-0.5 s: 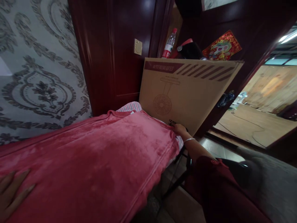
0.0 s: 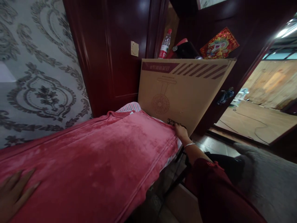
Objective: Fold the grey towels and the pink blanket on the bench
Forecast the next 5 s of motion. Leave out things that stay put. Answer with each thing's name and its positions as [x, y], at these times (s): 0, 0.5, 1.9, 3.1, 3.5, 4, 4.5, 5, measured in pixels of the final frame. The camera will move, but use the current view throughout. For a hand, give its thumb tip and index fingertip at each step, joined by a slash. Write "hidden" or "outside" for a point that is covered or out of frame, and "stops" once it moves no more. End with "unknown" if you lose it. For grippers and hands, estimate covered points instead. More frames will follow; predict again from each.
pink fleece blanket: [79, 170] [66, 195] [66, 195] [66, 195] [66, 195] [66, 195] [47, 212] [41, 217]
right hand: [176, 128]/[175, 127] [153, 140]/[156, 133] outside/[99, 214] outside outside outside outside outside

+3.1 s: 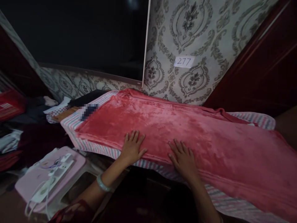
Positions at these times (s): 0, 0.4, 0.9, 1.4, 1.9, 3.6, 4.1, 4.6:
pink fleece blanket: [174, 133] [174, 133] [174, 133] [167, 128] [166, 128] hidden hidden [184, 138]
left hand: [146, 148]/[144, 135] [134, 145]/[134, 139] [112, 137]/[112, 133] [81, 136]/[80, 137] [79, 137]/[76, 134] unknown
right hand: [170, 154]/[168, 143] [172, 155]/[170, 145] [172, 157]/[170, 145] [172, 157]/[171, 145] [172, 157]/[171, 146] [167, 152]/[166, 142] [166, 151]/[166, 141] [176, 147]/[177, 137]

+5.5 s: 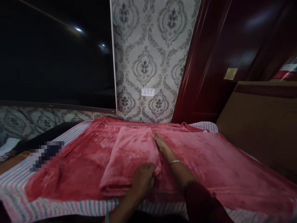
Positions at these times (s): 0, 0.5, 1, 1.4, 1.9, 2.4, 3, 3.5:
pink fleece blanket: [179, 158] [180, 156] [181, 153] [182, 153] [186, 157] [179, 157] [180, 157] [178, 154]
left hand: [150, 177]/[157, 174] [160, 179]/[164, 175] [165, 180]/[164, 174] [165, 181]/[165, 175] [168, 181]/[169, 172] [138, 167]/[138, 155] [136, 172]/[137, 160] [117, 175]/[117, 163]
right hand: [152, 137]/[154, 132] [156, 137]/[155, 130] [154, 131]/[156, 126] [156, 133]/[157, 128] [160, 142]/[162, 134] [161, 158]/[163, 145] [164, 168]/[166, 153] [160, 153]/[157, 148]

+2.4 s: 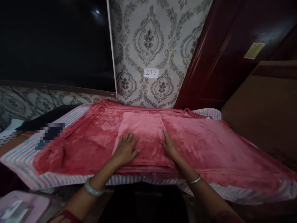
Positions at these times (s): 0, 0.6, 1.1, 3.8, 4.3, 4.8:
left hand: [138, 150]/[138, 139] [136, 154]/[137, 143] [118, 156]/[117, 146] [134, 123]/[129, 118] [135, 122]/[131, 117] [128, 128]/[124, 123]
right hand: [160, 142]/[163, 129] [164, 151]/[166, 137] [160, 138]/[157, 132] unknown

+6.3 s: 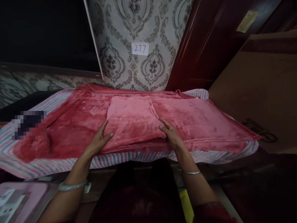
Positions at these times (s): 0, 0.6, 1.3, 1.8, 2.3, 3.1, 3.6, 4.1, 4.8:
pink fleece blanket: [169, 121] [169, 120] [169, 121] [167, 121] [167, 121] [166, 124] [167, 124] [166, 127] [168, 124]
left hand: [113, 132]/[108, 120] [113, 132]/[108, 122] [111, 131]/[106, 122] [112, 130]/[108, 122] [111, 128]/[107, 122] [136, 98]/[134, 100] [138, 97]/[139, 98] [146, 98]/[146, 100] [133, 103]/[131, 98]
right hand: [159, 126]/[158, 118] [163, 128]/[160, 123] [162, 130]/[159, 123] [163, 134]/[161, 122] [160, 135]/[160, 124] [160, 135]/[159, 126] [161, 137]/[158, 127] [161, 140]/[157, 130] [162, 131]/[159, 137]

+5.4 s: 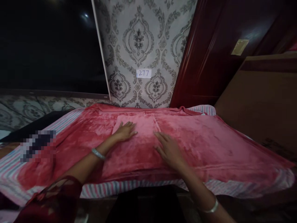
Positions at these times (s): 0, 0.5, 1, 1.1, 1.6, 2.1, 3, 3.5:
left hand: [136, 132]/[136, 125] [132, 145]/[133, 134] [114, 170]/[116, 158] [115, 177]/[116, 164] [109, 165]/[111, 169] [108, 165]/[110, 168] [107, 169]/[110, 169] [108, 170]/[111, 168]
right hand: [156, 146]/[153, 135] [143, 156]/[143, 144] [144, 156]/[143, 143] unknown

